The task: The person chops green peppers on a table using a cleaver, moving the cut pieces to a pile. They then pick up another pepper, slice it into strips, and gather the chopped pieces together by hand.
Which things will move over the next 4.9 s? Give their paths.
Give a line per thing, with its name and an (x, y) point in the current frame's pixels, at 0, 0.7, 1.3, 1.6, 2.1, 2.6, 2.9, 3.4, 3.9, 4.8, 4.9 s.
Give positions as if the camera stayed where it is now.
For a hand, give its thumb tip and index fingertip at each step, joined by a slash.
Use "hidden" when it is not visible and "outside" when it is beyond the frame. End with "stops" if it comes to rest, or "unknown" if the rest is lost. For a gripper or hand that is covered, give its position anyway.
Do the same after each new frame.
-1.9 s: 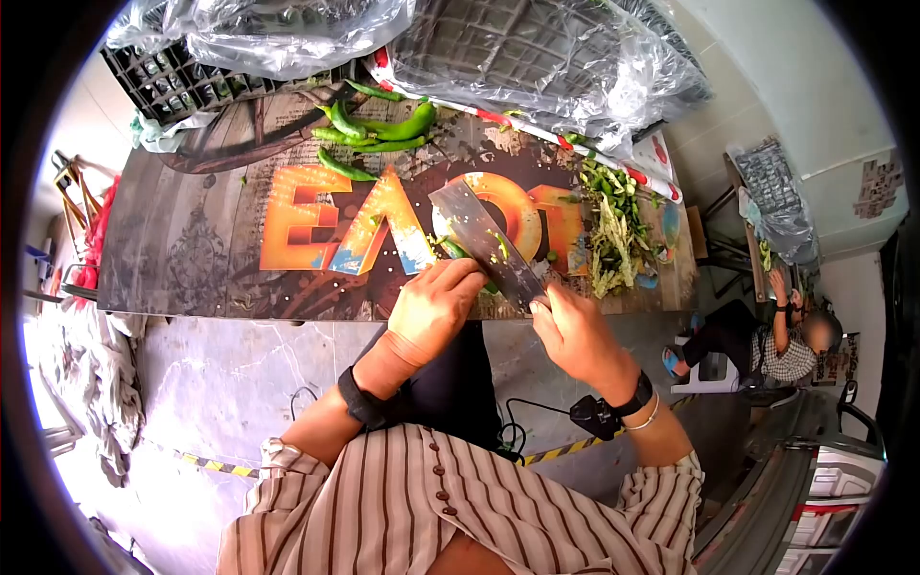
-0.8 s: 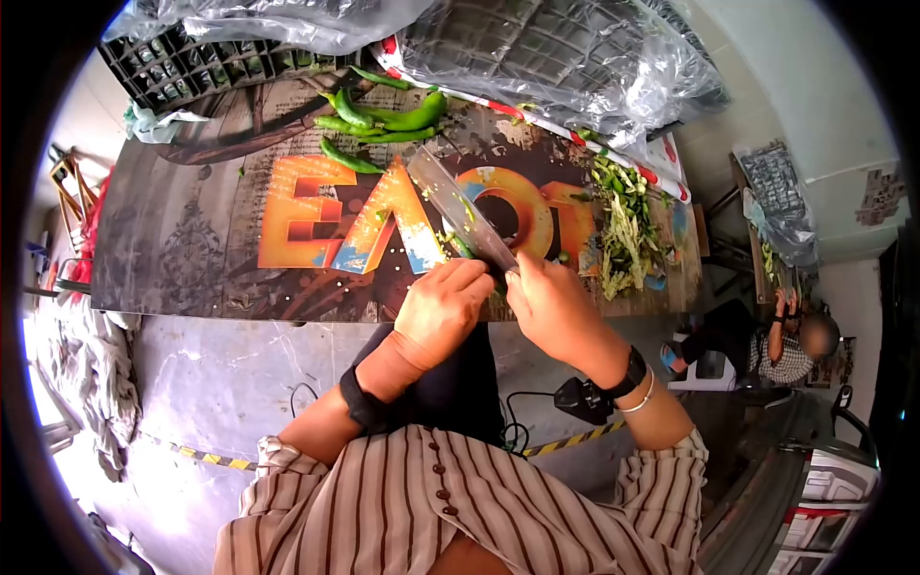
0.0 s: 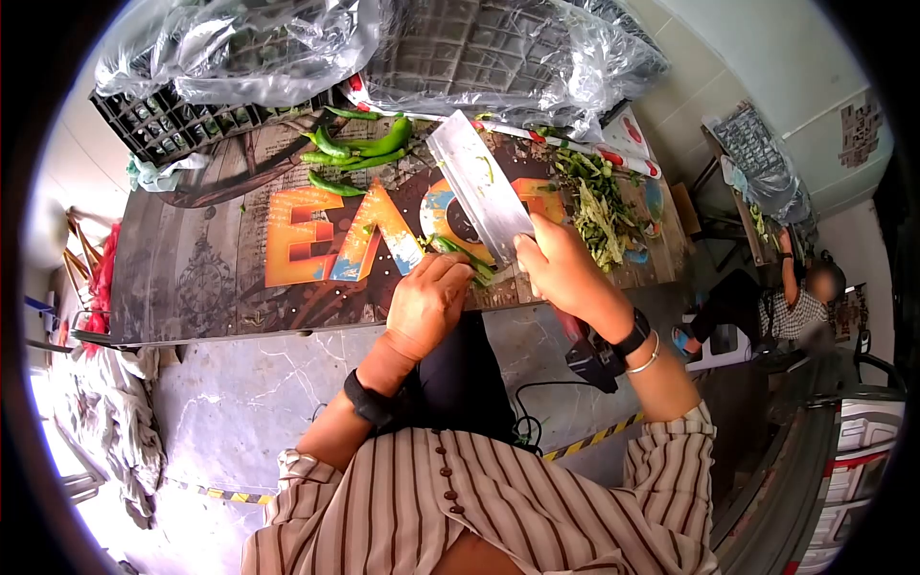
steel cleaver with wooden handle: (484, 190) (528, 220) (490, 187) (468, 184) (474, 180) (502, 176) (524, 179) (549, 205) (545, 214) (528, 220) (528, 221)
slit green pepper: (463, 257) (470, 268) (456, 259) (455, 263) (459, 257) (465, 253) (468, 256) (476, 263) (459, 278) (449, 277) (450, 269)
left hand: (462, 277)/(468, 271) (451, 257)/(454, 244) (440, 255)/(441, 247) (440, 256)/(438, 247) (442, 257)/(440, 252) (441, 257)/(439, 252) (457, 264)/(454, 241) (460, 268)/(470, 252) (442, 267)/(459, 256) (427, 279)/(447, 270) (415, 276)/(435, 267)
right hand: (517, 237)/(526, 245) (543, 272)/(541, 281) (496, 247)/(505, 258) (479, 240)/(486, 248) (486, 230)/(492, 234) (509, 229)/(511, 237) (526, 231)/(525, 238) (551, 255)/(548, 264) (549, 263)/(544, 270) (535, 267)/(536, 278) (537, 267)/(537, 279)

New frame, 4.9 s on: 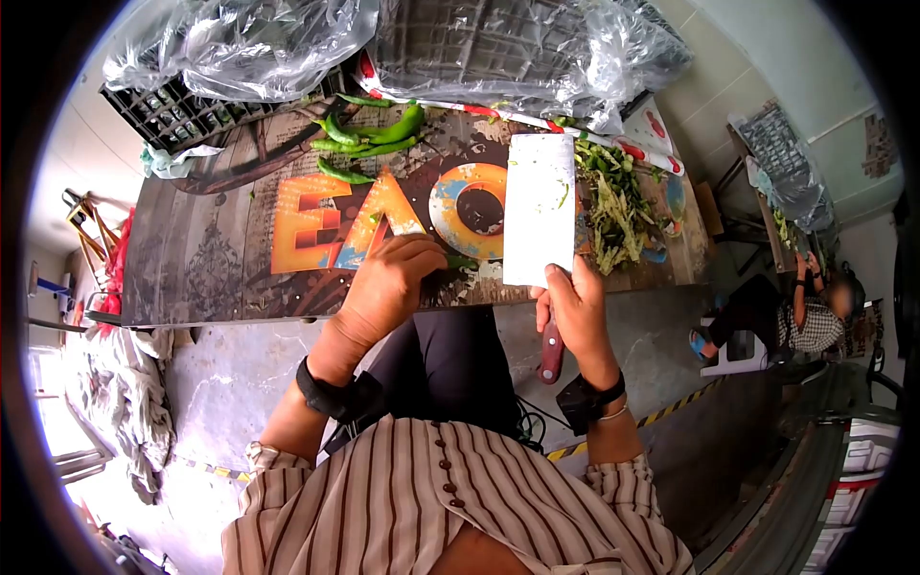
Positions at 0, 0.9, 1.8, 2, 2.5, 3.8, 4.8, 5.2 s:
steel cleaver with wooden handle: (539, 214) (456, 237) (445, 245) (445, 248) (424, 212) (420, 240) (426, 232) (425, 243)
slit green pepper: (456, 262) (447, 258) (438, 250) (438, 252) (449, 264) (439, 258) (441, 262) (434, 259)
left hand: (420, 267)/(440, 259) (435, 272)/(442, 258) (437, 275)/(444, 262) (437, 274)/(443, 261) (436, 273)/(442, 262) (430, 274)/(440, 263) stops
right hand: (547, 263)/(546, 275) (513, 284)/(519, 270) (508, 286)/(517, 275) (507, 289)/(516, 279) (482, 256)/(491, 247) (484, 283)/(491, 273) (485, 277)/(491, 265) (489, 287)/(496, 276)

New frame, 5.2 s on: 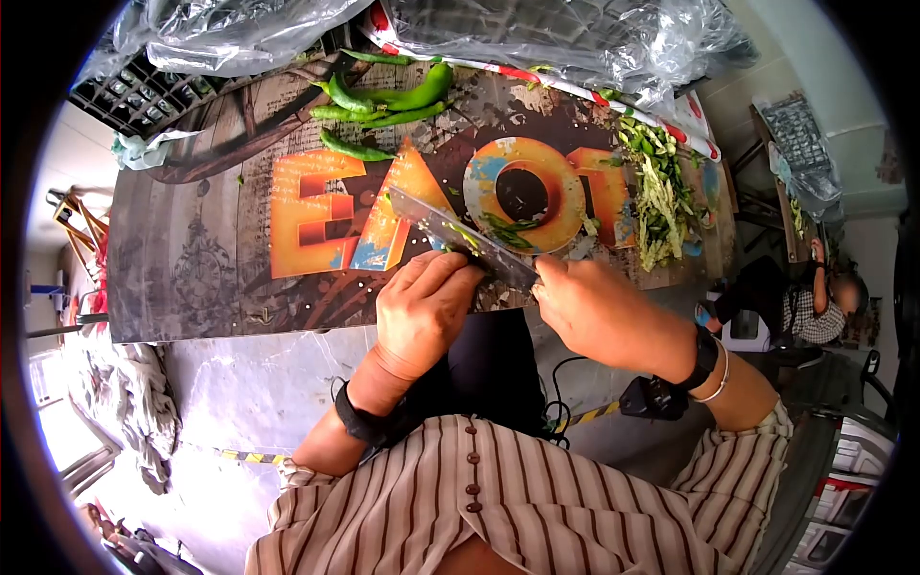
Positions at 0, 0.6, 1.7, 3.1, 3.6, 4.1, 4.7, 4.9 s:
steel cleaver with wooden handle: (464, 240) (478, 243) (425, 206) (586, 220) (573, 275) (559, 256) (489, 257) (481, 258)
slit green pepper: (473, 257) (460, 259) (450, 256) (493, 236) (493, 235) (485, 239) (507, 235) (501, 233)
left hand: (466, 278)/(478, 266) (461, 283)/(469, 276) (459, 284)/(469, 275) (459, 285)/(473, 270) (446, 272)/(464, 208) (450, 277)/(457, 260) stops
right hand: (540, 296)/(548, 283) (541, 292)/(550, 279) (491, 261)/(506, 253) (598, 276)/(590, 283) (586, 318)/(575, 319) (585, 313)/(578, 324) (536, 315)/(552, 312) (532, 319)/(549, 314)

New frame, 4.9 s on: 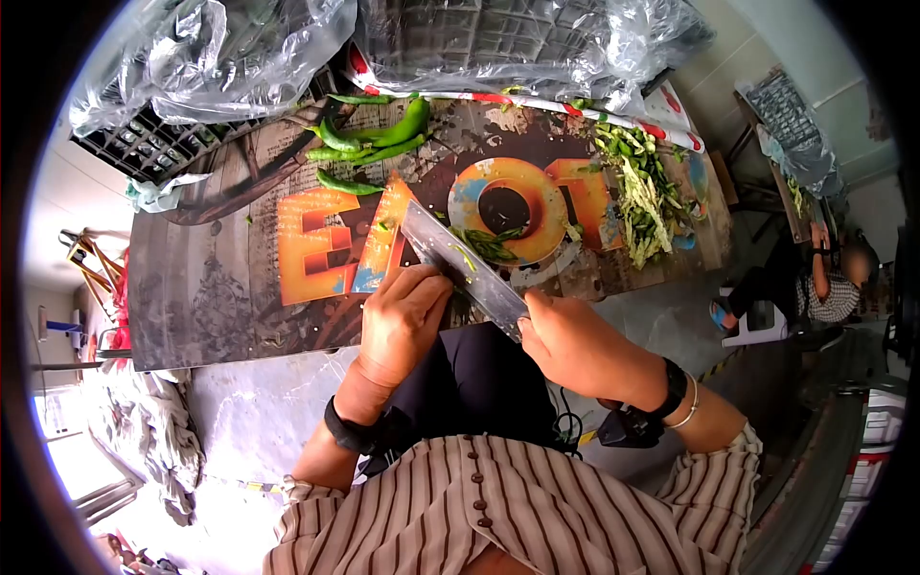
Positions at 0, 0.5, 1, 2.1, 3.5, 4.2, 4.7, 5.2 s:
steel cleaver with wooden handle: (466, 272) (441, 221) (573, 255) (666, 100) (554, 213) (508, 206) (512, 218) (551, 213)
slit green pepper: (484, 247) (458, 274) (478, 249) hidden hidden hidden hidden hidden
curved green pepper: (336, 139) (336, 139) (336, 139) hidden (502, 256) (506, 254) stops
left hand: (443, 290)/(445, 281) (442, 286)/(443, 280) (449, 270)/(447, 220) (358, 58)/(353, 5) (504, 266)/(504, 248) (506, 262)/(505, 251) stops
right hand: (519, 324)/(535, 318) (489, 266)/(502, 268) (588, 294)/(584, 299) (681, 154)/(667, 151) (580, 285)/(586, 285) (552, 274)/(562, 263) (558, 283)/(566, 271) (589, 269)/(594, 266)

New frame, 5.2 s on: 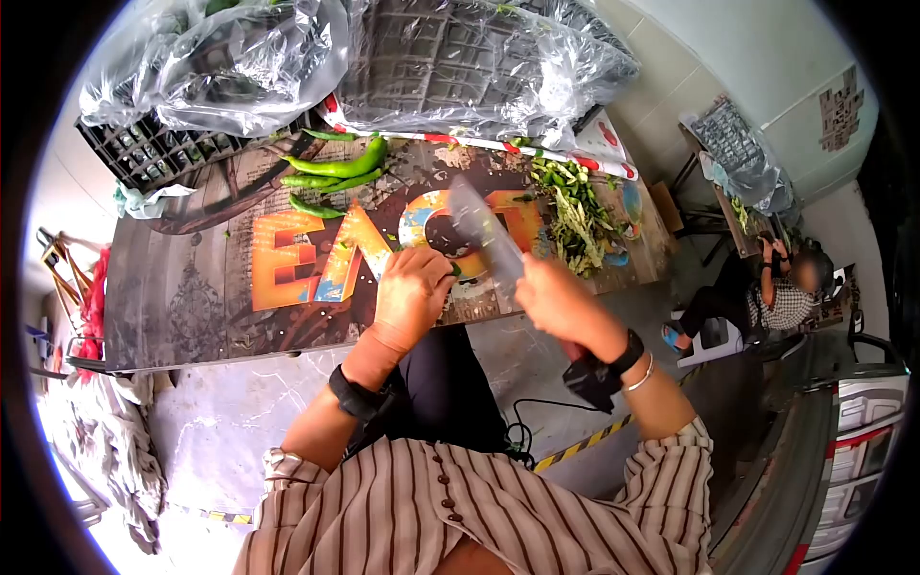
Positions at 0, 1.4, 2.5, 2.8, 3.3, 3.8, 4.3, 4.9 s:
steel cleaver with wooden handle: (487, 234) (460, 253) (429, 261) (430, 259) (428, 258) (425, 260) (409, 258) (423, 255)
curved green pepper: (453, 269) (421, 283) (412, 282) stops
left hand: (449, 277)/(446, 272) (417, 298)/(422, 282) (415, 298)/(411, 289) (415, 297)/(411, 289) (413, 298)/(411, 289) stops
right hand: (521, 280)/(527, 278) (497, 318)/(506, 315) (480, 318)/(488, 314) (479, 316)/(485, 309) (480, 316)/(483, 305) (477, 315)/(476, 302) (462, 313)/(461, 298) (476, 310)/(478, 300)

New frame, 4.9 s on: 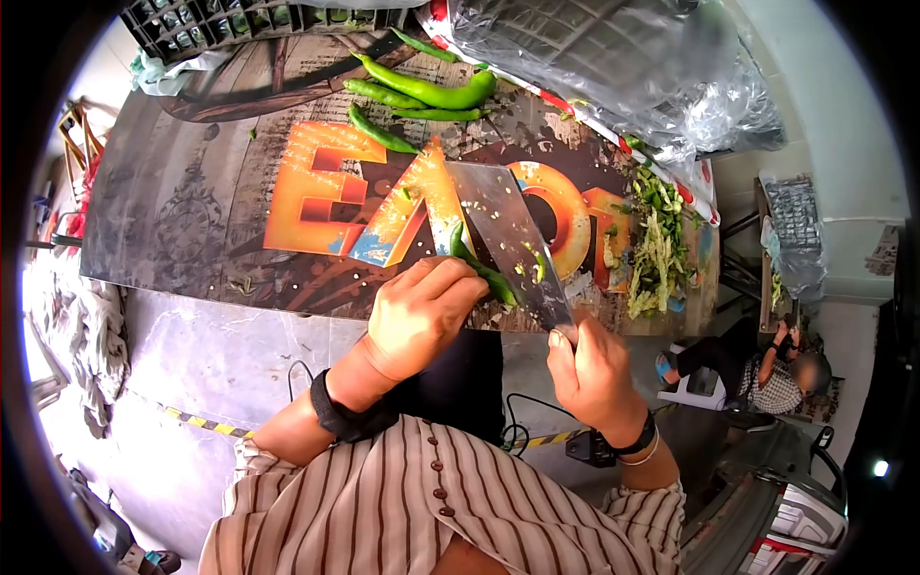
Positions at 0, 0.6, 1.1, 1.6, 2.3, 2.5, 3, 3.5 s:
steel cleaver with wooden handle: (510, 246) (503, 236) (487, 233) (476, 221) (453, 187) (448, 183) (430, 145) (591, 200)
curved green pepper: (480, 269) (482, 264) (482, 268) (480, 268) (476, 267) (476, 266) (462, 254) (494, 268)
right hand: (552, 337)/(558, 327) (546, 321)/(550, 306) (538, 312)/(549, 309) (527, 304)/(540, 300) (505, 273)/(521, 269) (498, 265)/(515, 261) (471, 213)/(485, 210) (591, 288)/(593, 296)

